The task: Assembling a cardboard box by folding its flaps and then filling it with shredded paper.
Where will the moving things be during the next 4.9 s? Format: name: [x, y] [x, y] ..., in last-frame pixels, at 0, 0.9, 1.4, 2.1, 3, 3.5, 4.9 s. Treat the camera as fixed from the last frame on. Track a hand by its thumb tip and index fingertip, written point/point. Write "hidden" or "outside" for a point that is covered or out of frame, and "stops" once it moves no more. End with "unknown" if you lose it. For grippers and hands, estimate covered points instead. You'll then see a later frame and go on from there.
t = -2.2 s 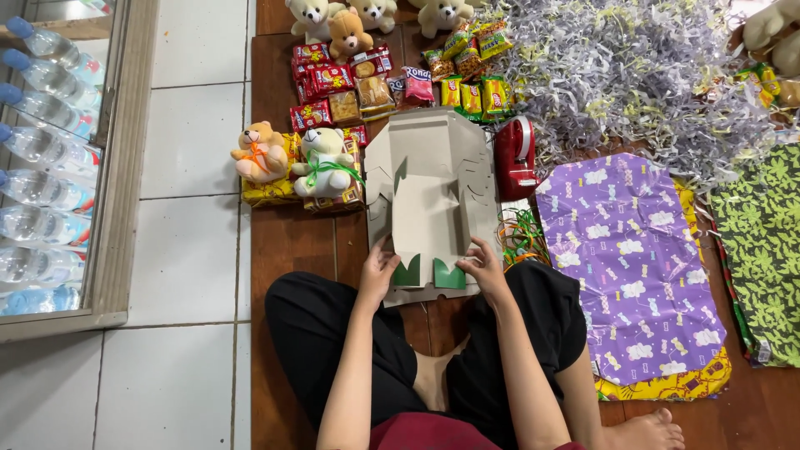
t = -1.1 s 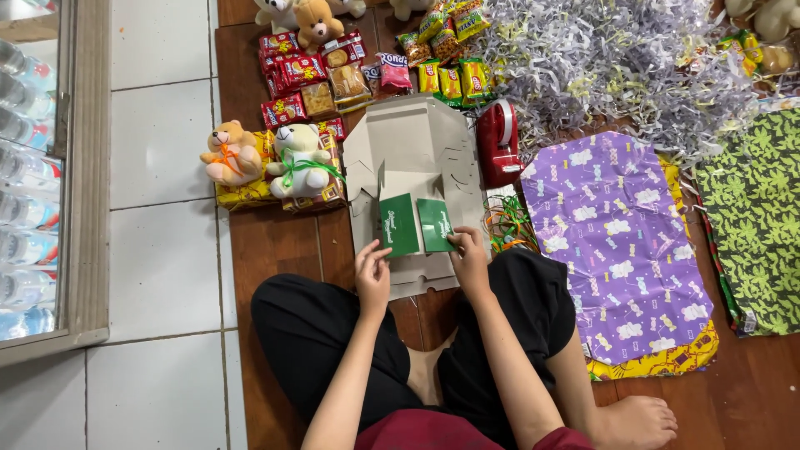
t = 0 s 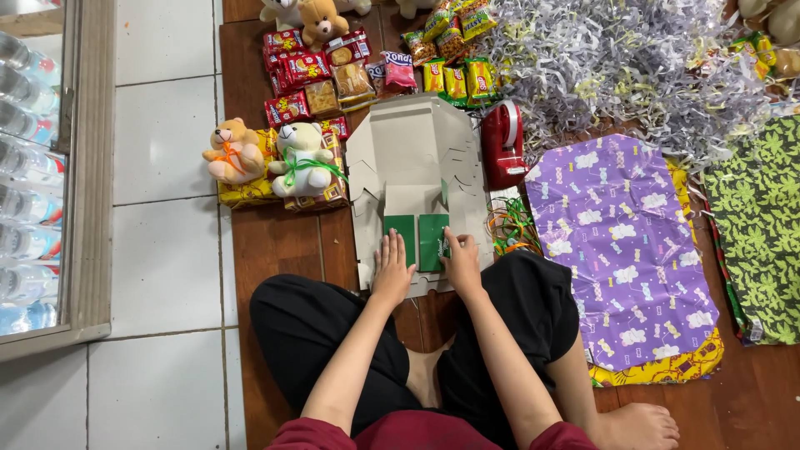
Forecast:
right hand: [442, 261]/[446, 231] [422, 265]/[435, 234] [415, 266]/[434, 237] [415, 266]/[434, 237] [414, 265]/[433, 236] [414, 265]/[433, 235] [408, 235]/[427, 210]

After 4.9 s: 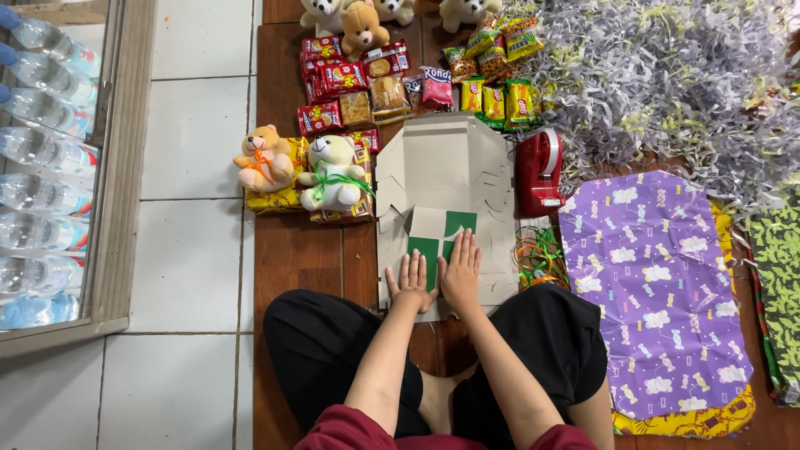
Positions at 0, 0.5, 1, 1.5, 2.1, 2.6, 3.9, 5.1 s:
left hand: [435, 286]/[420, 259] [433, 286]/[422, 258] [433, 289]/[421, 260] [432, 291]/[421, 261] [432, 291]/[421, 261] [422, 293]/[421, 261] [433, 290]/[423, 260] [402, 287]/[419, 261]
right hand: [437, 258]/[460, 235] [428, 275]/[454, 247] [429, 277]/[454, 247] [429, 278]/[454, 249] [428, 277]/[454, 249] [429, 275]/[453, 248] [428, 284]/[455, 248] [421, 298]/[454, 253]

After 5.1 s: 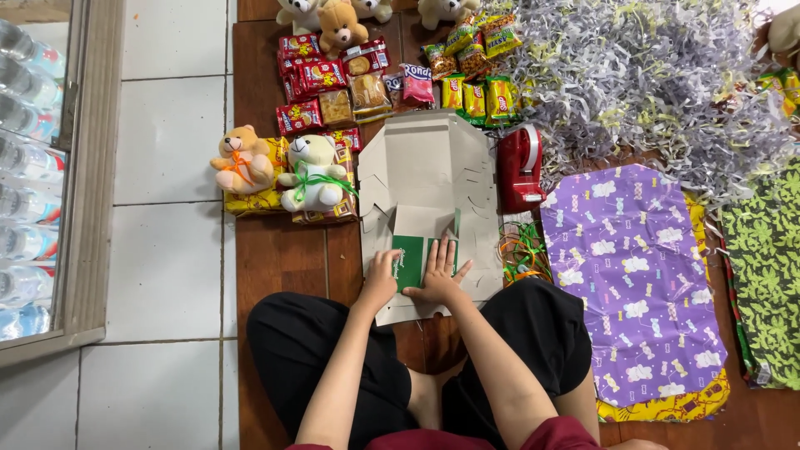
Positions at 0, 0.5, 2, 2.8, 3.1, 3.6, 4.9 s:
left hand: [385, 279]/[401, 252] [426, 247]/[407, 219] [425, 242]/[403, 217] [426, 246]/[402, 220] [427, 246]/[406, 216] [419, 242]/[401, 213] [411, 236]/[401, 212]
right hand: [404, 289]/[436, 243] [406, 289]/[437, 242] [410, 288]/[436, 239] [409, 290]/[434, 240] [412, 286]/[435, 242] [402, 288]/[426, 244] [422, 220]/[431, 199]

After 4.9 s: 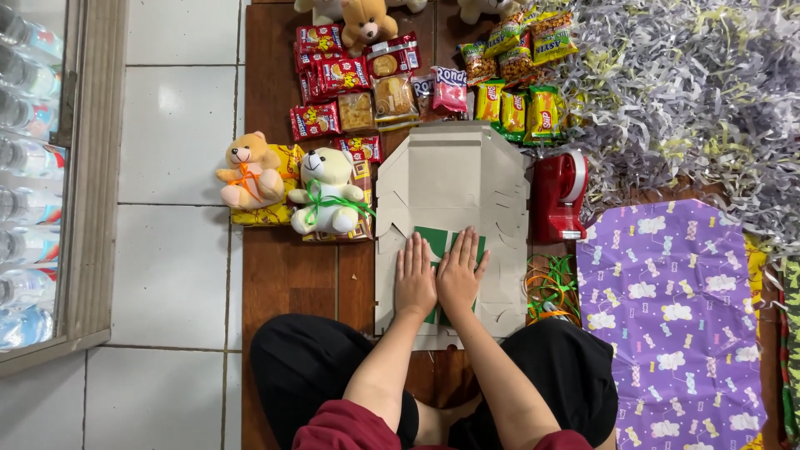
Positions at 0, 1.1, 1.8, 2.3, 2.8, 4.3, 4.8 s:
green and grey folding cardboard box: [444, 269] [443, 272] [443, 272] [444, 272] [443, 276] [467, 305] [472, 278]
left hand: [433, 267]/[425, 240] [431, 270]/[423, 243] [431, 270]/[423, 243] [432, 271]/[424, 243] [433, 273]/[423, 246] [426, 360]/[423, 327] [431, 344]/[428, 309]

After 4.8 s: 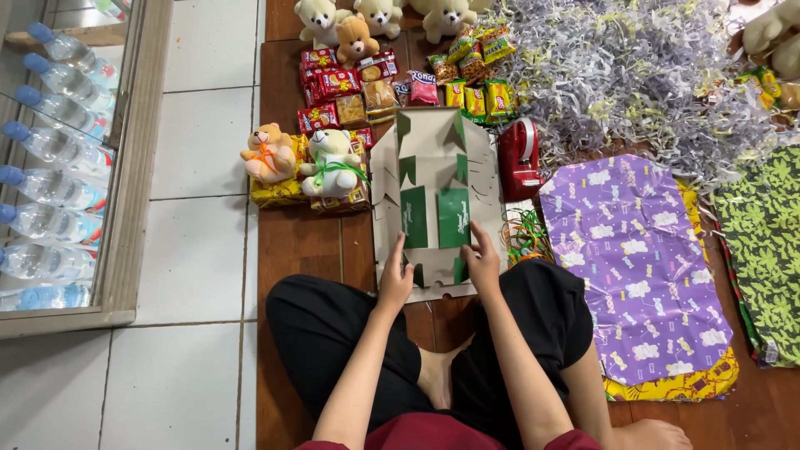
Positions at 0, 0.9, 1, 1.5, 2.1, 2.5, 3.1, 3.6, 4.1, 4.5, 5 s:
left hand: [409, 266]/[403, 232] [397, 261]/[407, 252] [399, 260]/[406, 253] [400, 257]/[398, 252] [389, 253]/[385, 250] [398, 260]/[395, 251] [399, 262]/[402, 253] [404, 263]/[402, 249] [410, 265]/[405, 248] [408, 264]/[403, 253] [412, 256]/[398, 246]
right hand: [464, 247]/[473, 220] [419, 275]/[425, 242] [415, 277]/[420, 242] [408, 295]/[408, 244] [416, 288]/[415, 239] [414, 268]/[413, 249] [411, 268]/[407, 255] [409, 268]/[407, 253] [419, 255]/[416, 247] [414, 247]/[421, 229] [462, 230]/[466, 216]

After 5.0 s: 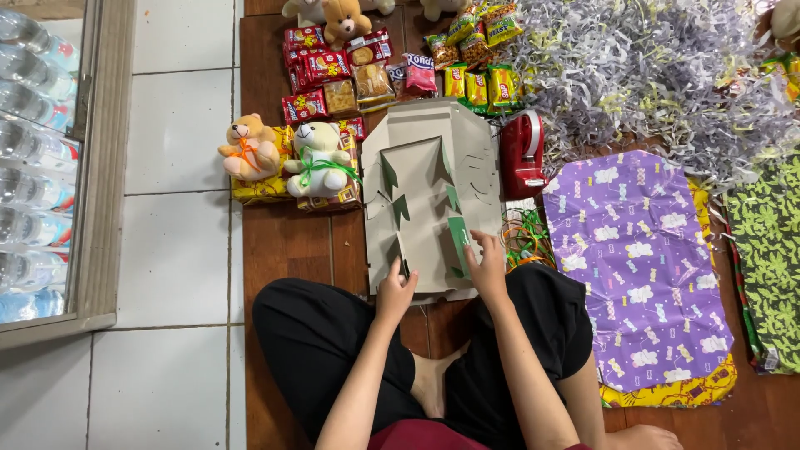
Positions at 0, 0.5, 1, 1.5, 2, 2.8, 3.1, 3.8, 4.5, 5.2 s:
left hand: [412, 272]/[397, 260] [403, 268]/[397, 256] [404, 278]/[395, 261] [403, 277]/[394, 261] [392, 273]/[387, 259] stops
right hand: [466, 247]/[471, 232] [450, 262]/[446, 236] [458, 271]/[445, 251] [439, 281]/[463, 247] [462, 268]/[466, 240] [457, 278]/[455, 259] [448, 272]/[444, 267] [454, 271]/[462, 250] [471, 261]/[482, 252] [459, 255]/[477, 266]

